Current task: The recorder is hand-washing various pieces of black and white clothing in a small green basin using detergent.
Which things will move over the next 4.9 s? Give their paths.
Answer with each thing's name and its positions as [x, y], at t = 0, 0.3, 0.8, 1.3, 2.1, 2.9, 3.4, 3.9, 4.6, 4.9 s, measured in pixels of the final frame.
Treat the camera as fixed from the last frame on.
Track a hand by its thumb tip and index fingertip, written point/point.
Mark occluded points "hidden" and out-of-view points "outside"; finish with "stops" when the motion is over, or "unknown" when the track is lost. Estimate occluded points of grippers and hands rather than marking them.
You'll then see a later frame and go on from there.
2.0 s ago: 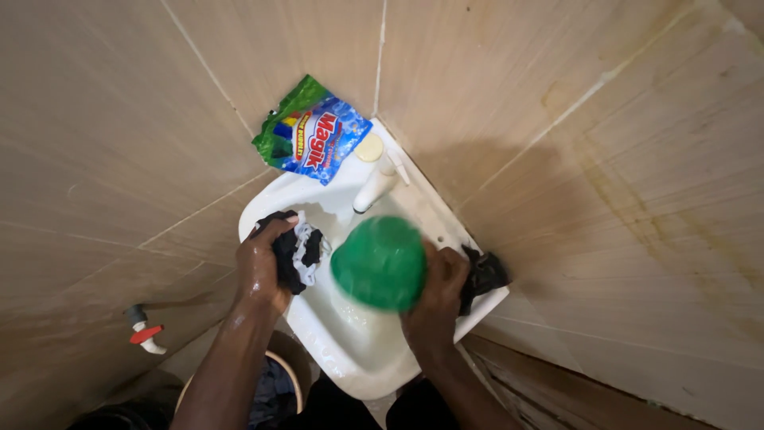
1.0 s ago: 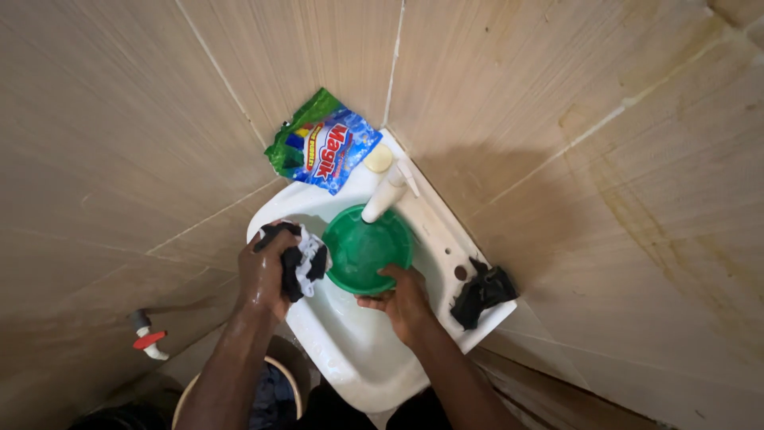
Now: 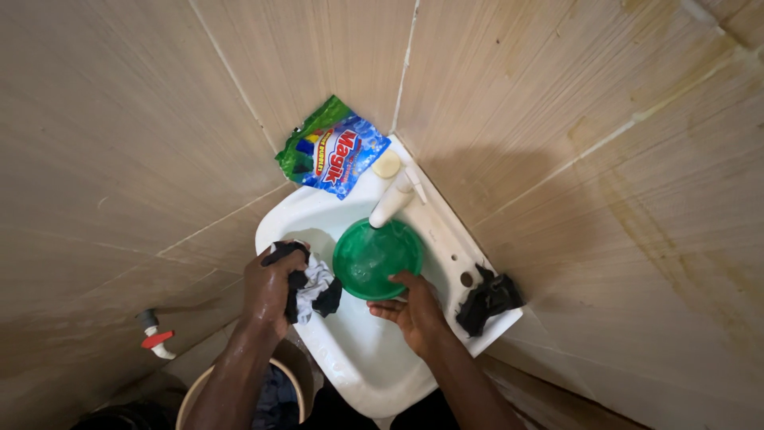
small green basin: [378, 258] [396, 274] [450, 261] [405, 295] [388, 246] stops
white socks with black patches: [315, 287] [340, 299] [374, 280] [345, 279] [353, 245] [364, 272] [370, 279] [374, 278] [364, 261] [367, 240]
black socks: [290, 265] [319, 265] [363, 255] [336, 247] [375, 265] [368, 231] [403, 239] [402, 247] [401, 259] [401, 265]
left hand: [303, 261]/[306, 247] [335, 268]/[329, 256] [377, 250]/[382, 249] [341, 237]/[347, 243] [374, 239]/[369, 238] [342, 242]/[348, 240] [357, 238]/[378, 243] [346, 247]/[354, 248] [360, 247]/[351, 243] [330, 229]/[330, 232]
right hand: [395, 276]/[391, 275] [406, 289]/[411, 278] [418, 298]/[462, 244] [418, 311]/[441, 269] [396, 271]/[405, 254] [369, 252]/[363, 242] [397, 244]/[393, 236] [396, 265]/[405, 255] [363, 278]/[368, 257] [389, 258]/[390, 245]

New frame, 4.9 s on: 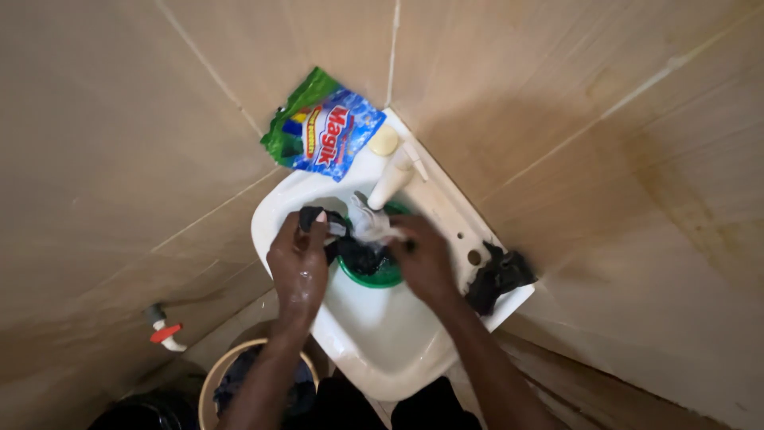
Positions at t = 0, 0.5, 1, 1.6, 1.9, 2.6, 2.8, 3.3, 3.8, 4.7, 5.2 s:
white socks with black patches: [365, 225] [354, 247] [372, 242] [373, 245] [378, 222] [361, 243] [380, 241] [373, 264] [446, 205] [386, 271] [364, 291]
left hand: [324, 216]/[325, 218] [325, 232]/[347, 232] [371, 220]/[372, 232] [374, 258]/[361, 203] [388, 260]/[386, 210] [356, 255]/[374, 215] [386, 243]/[392, 209] [339, 210]/[362, 221] [385, 199]/[363, 196] [338, 196]/[359, 235] [353, 242]/[351, 243]
right hand: [389, 241]/[390, 228] [375, 273]/[368, 249] [368, 277]/[373, 225] [383, 257]/[374, 221] [398, 237]/[388, 210] [398, 281]/[401, 212] [375, 272]/[376, 220] [379, 284]/[345, 281] [401, 226]/[409, 218] [388, 279]/[356, 276] [363, 289]/[353, 296]

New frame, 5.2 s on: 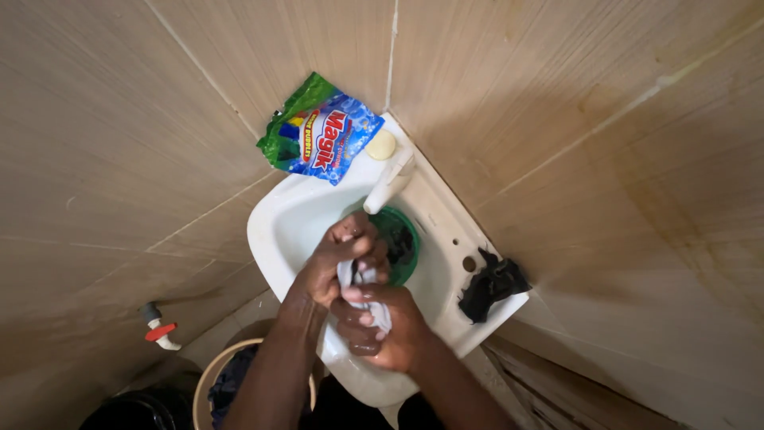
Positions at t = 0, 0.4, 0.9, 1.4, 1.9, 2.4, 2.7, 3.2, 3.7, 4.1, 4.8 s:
white socks with black patches: [362, 291] [364, 264] [377, 271] [389, 279] [375, 268] [374, 262] [376, 289] [377, 260] [367, 273] [376, 258] [375, 283]
left hand: [352, 242]/[349, 244] [372, 224]/[369, 223] [383, 235]/[391, 236] [382, 286]/[387, 239] [383, 286]/[391, 259] [364, 293]/[379, 233] [377, 295]/[372, 253] [375, 276]/[372, 258] [376, 309]/[370, 298] [372, 308]/[378, 243] [368, 274]/[370, 265]
right hand: [360, 289]/[350, 297] [360, 282]/[371, 275] [379, 250]/[387, 268] [381, 257]/[387, 285] [378, 284]/[388, 256] [379, 257]/[385, 277] [368, 270]/[373, 294] [380, 273]/[388, 266] [374, 297]/[372, 256] [376, 277]/[381, 273] [370, 303]/[376, 295]

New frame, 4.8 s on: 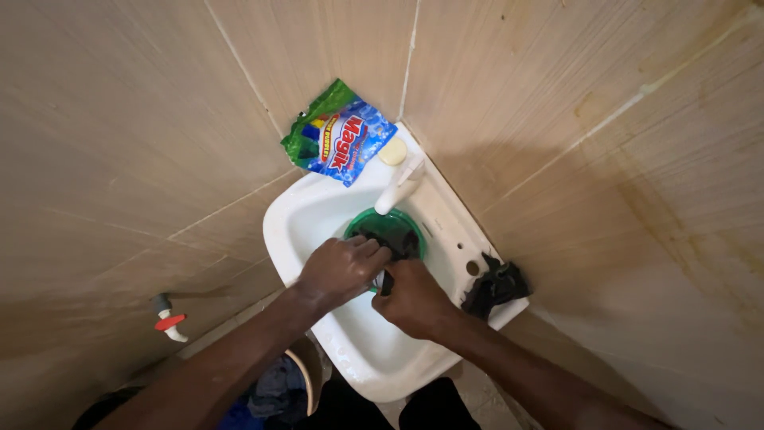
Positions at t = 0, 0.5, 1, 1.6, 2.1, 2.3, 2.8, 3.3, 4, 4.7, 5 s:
white socks with black patches: [382, 281] [379, 262] [377, 249] [397, 170] [405, 179] stops
black socks: [394, 244] [394, 244] [394, 244] [394, 244] [394, 244] [387, 259] [377, 243] [400, 255] [416, 257] [405, 254] [395, 259]
left hand: [376, 272]/[378, 262] [378, 278]/[377, 273] [376, 283]/[381, 233] [391, 186]/[389, 139] [369, 205]/[366, 199] [377, 272]/[382, 261] [370, 284]/[371, 230] [377, 272]/[384, 251] [381, 250]/[386, 235] [390, 279]/[401, 246] [382, 269]/[386, 255]
right hand: [377, 300]/[383, 292] [385, 270]/[393, 263] [383, 262]/[379, 239] [418, 194]/[429, 165] [445, 214]/[453, 201] [395, 262]/[390, 250] [386, 257]/[377, 243] [434, 272]/[420, 244] [396, 255]/[389, 251] [400, 271]/[389, 285] [383, 295]/[396, 292]

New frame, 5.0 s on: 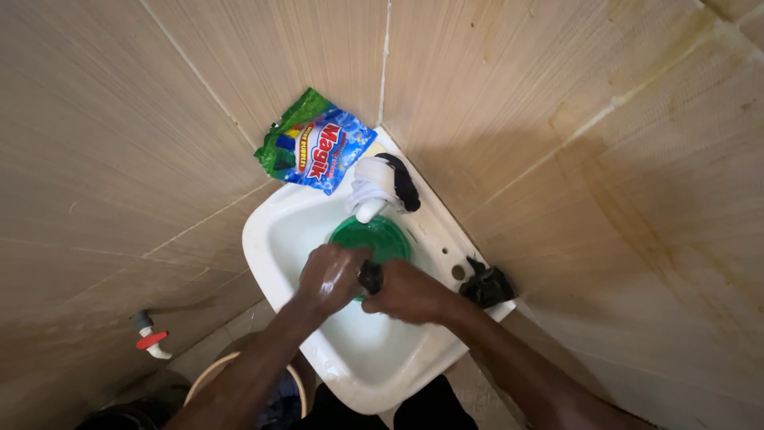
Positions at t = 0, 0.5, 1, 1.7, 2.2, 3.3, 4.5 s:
small green basin: [369, 251] [369, 251] [369, 251] [369, 251] [369, 251] [369, 251] [353, 277]
black socks: [370, 277] [378, 248] [377, 272] [373, 265] [394, 284] [375, 286] [290, 257]
left hand: [363, 278]/[367, 263] [368, 259]/[372, 249] [364, 279]/[356, 248] [364, 264]/[376, 231] [376, 294]/[388, 295] [370, 297]/[373, 282] [310, 281]/[308, 263]
right hand: [365, 305]/[379, 301] [381, 257]/[393, 245] [395, 282]/[393, 264] [384, 279]/[386, 238] [380, 301]/[381, 297] [382, 299]/[385, 298] [394, 281]/[384, 280]

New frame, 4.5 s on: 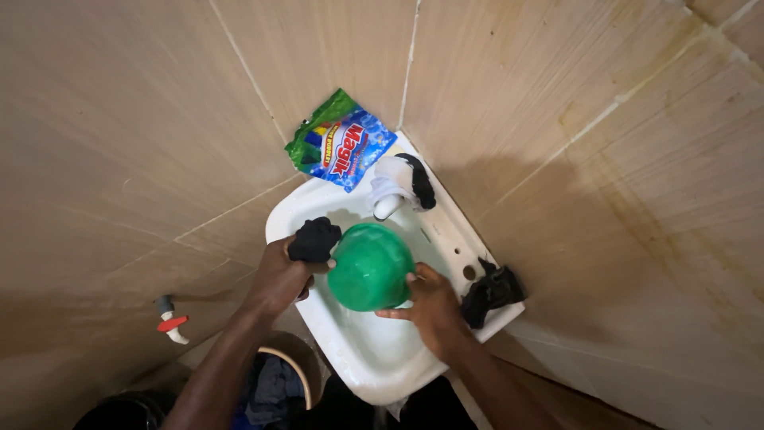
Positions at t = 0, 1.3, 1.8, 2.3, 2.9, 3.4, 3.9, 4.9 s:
white socks with black patches: [401, 182] [401, 182] [401, 182] [401, 182] [401, 182] [404, 172] [381, 253] [376, 224]
black socks: [314, 240] [374, 275] [375, 252] [381, 266] [384, 267] [371, 288] stops
left hand: [330, 266]/[329, 250] [359, 270]/[365, 262] [331, 248]/[336, 239] [362, 262]/[372, 251] [357, 267]/[342, 263] [345, 254]/[336, 243] [345, 232]/[359, 235] [310, 219]/[324, 202]
right hand: [409, 274]/[399, 273] [412, 258]/[396, 257] [435, 265]/[424, 245] [382, 296]/[394, 256] [407, 274]/[415, 245] [407, 184]/[407, 158] [419, 241]/[415, 246] [459, 243]/[451, 233]

